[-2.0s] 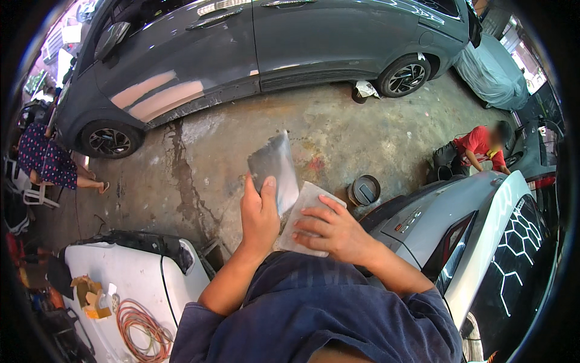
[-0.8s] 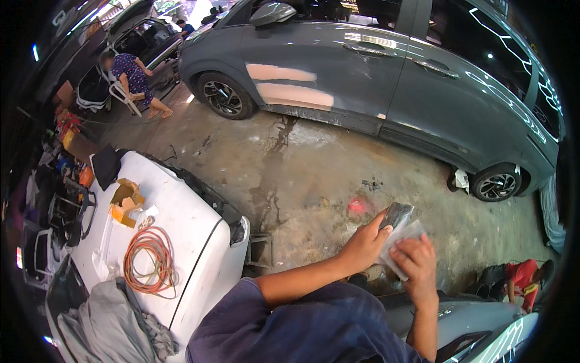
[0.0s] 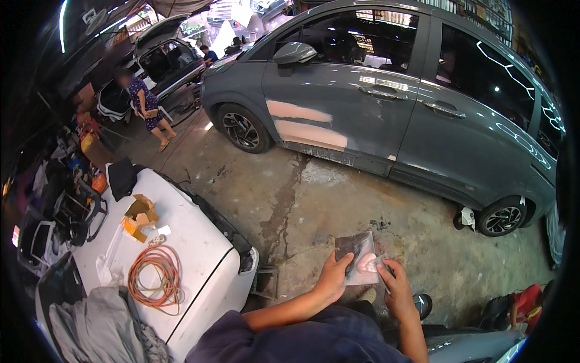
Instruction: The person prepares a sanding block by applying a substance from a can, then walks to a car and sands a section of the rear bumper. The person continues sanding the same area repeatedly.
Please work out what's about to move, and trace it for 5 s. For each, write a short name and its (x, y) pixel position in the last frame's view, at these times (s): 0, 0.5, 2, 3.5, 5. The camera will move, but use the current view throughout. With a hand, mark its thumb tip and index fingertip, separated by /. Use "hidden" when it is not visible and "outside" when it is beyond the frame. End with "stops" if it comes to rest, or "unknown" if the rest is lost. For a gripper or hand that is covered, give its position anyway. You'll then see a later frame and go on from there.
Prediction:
large metal spreader with pink filler: (356, 258) (362, 211) (181, 124) (140, 99) (123, 113)
small metal putty spreader: (383, 272) (414, 239) (178, 121) (138, 99) (120, 115)
left hand: (352, 253)/(353, 247) (349, 201)/(354, 203) (177, 123)/(179, 127) (136, 97)/(137, 101) (119, 111)/(119, 116)
right hand: (386, 286)/(378, 269) (420, 242)/(418, 234) (287, 162)/(289, 163) (194, 108)/(196, 109) (170, 116)/(172, 117)

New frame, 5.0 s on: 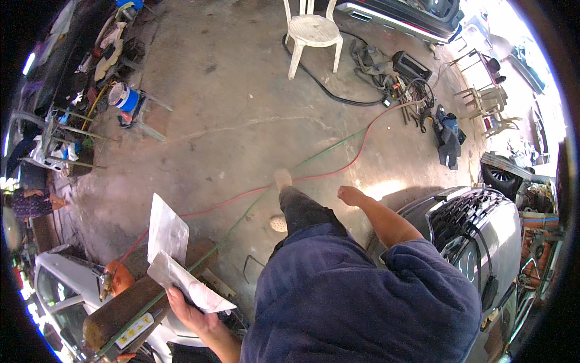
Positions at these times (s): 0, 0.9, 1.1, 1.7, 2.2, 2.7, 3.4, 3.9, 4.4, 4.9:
large metal spreader with pink filler: (190, 284) (192, 273) (192, 275) (223, 249) (247, 224) (326, 165) (361, 137) (376, 128) (375, 141) (357, 196)
small metal putty spreader: (168, 231) (173, 220) (172, 221) (213, 192) (238, 164) (319, 105) (358, 85) (375, 80) (362, 92) (363, 113)
left hand: (166, 291)/(168, 272) (194, 286)/(171, 270) (185, 281)/(171, 266) (201, 249)/(200, 230) (228, 223)/(225, 209) (316, 159)/(304, 146) (355, 126)/(344, 121) (376, 117)/(359, 114) (371, 137)/(353, 129) (345, 207)/(340, 193)
right hand: (336, 199)/(337, 196) (328, 208)/(331, 206) (334, 211)/(336, 210) (342, 219)/(344, 216) (359, 208)/(358, 206) (387, 187)/(387, 186) (399, 203)/(399, 202) (397, 207)/(397, 206) (387, 135)/(375, 139) (379, 116)/(358, 105)

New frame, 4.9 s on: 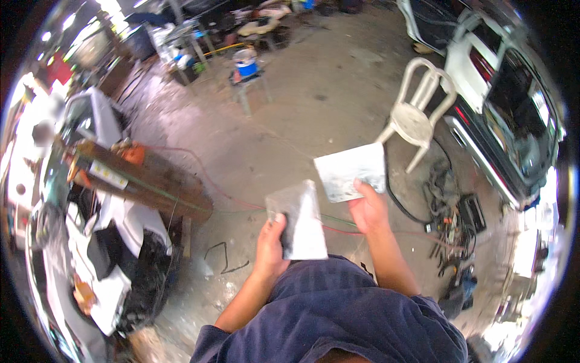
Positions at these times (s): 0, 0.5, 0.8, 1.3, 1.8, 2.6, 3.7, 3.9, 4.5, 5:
large metal spreader with pink filler: (298, 221) (184, 270) (172, 297) (155, 309) (170, 302) (168, 288) outside outside outside outside
small metal putty spreader: (351, 172) (222, 279) (184, 263) (191, 309) (188, 296) (182, 280) (130, 347) (138, 362) outside (107, 354)
left hand: (280, 215)/(290, 209) (175, 273)/(176, 264) (164, 299)/(166, 288) (150, 312)/(151, 303) (164, 305)/(165, 296) (168, 293)/(154, 283) outside outside outside outside
right hand: (359, 180)/(354, 166) (233, 284)/(207, 278) (202, 270)/(179, 271) (208, 324)/(196, 322) (205, 304)/(182, 308) (200, 286)/(188, 296) (139, 347)/(138, 355) (141, 360)/outside outside (108, 350)/(110, 358)

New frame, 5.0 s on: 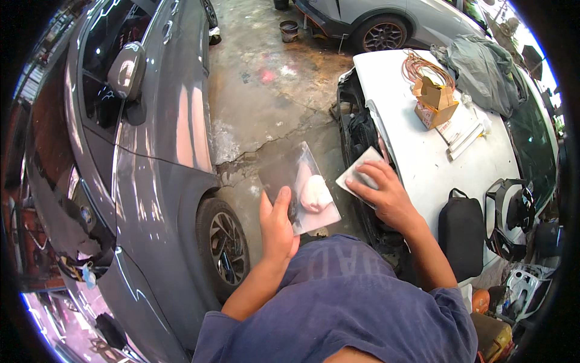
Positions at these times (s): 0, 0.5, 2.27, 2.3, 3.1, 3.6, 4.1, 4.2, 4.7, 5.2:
large metal spreader with pink filler: (300, 188) (286, 89) outside outside outside outside outside outside outside outside
small metal putty spreader: (362, 175) (321, 73) outside outside outside outside outside outside outside outside
left hand: (287, 187)/(285, 175) (277, 84)/(283, 82) outside outside outside outside outside outside outside outside
right hand: (369, 194)/(352, 182) (326, 92)/(310, 83) outside outside outside outside outside outside outside outside

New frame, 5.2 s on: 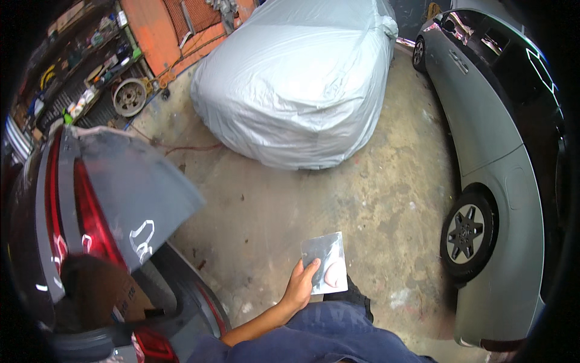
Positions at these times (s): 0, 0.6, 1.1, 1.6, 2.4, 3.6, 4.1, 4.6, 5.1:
large metal spreader with pink filler: (324, 263) (240, 148) (156, 124) (133, 111) (116, 119) (95, 128) (93, 130) stops
small metal putty spreader: (357, 239) (291, 98) (208, 121) (155, 96) (123, 104) (85, 133) (83, 136) (83, 137) (93, 134)
left hand: (316, 259)/(319, 253) (233, 150)/(232, 151) (149, 125)/(149, 132) (130, 112)/(129, 117) (114, 119)/(114, 124) (93, 122)/(92, 131) (91, 125)/(90, 134) stops
right hand: (379, 346)/(380, 339) (297, 104)/(284, 92) (218, 120)/(205, 120) (162, 95)/(151, 96) (127, 103)/(120, 104) (90, 133)/(85, 132) (88, 134)/(83, 135) (88, 136)/(83, 136) (97, 132)/(93, 134)

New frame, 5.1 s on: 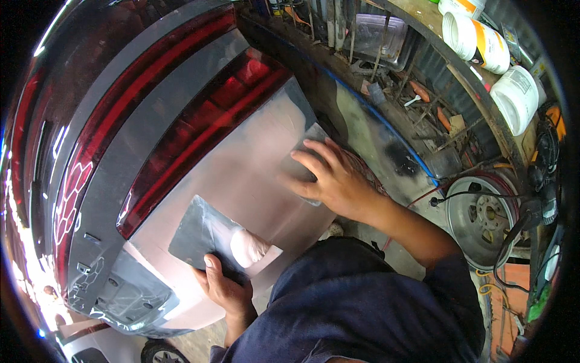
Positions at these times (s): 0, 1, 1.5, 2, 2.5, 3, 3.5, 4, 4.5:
large metal spreader with pink filler: (222, 241) (257, 202) (151, 248) (157, 250) (157, 251) (186, 242) (291, 189) (266, 177) (263, 171)
small metal putty spreader: (306, 163) (319, 205) (305, 111) (288, 103) (292, 114) (328, 171) (351, 192) (376, 167) (329, 186)
left hand: (204, 258)/(193, 239) (254, 225)/(234, 203) (135, 262)/(136, 240) (141, 262)/(138, 246) (144, 261)/(141, 247) (166, 252)/(164, 235) (272, 196)/(271, 186) (253, 196)/(240, 180) (274, 206)/(235, 178)
right hand: (309, 187)/(282, 180) (321, 241)/(302, 238) (309, 142)/(287, 130) (297, 133)/(269, 122) (301, 143)/(274, 135) (328, 195)/(311, 189) (352, 228)/(358, 214) (372, 194)/(362, 182) (333, 221)/(314, 220)

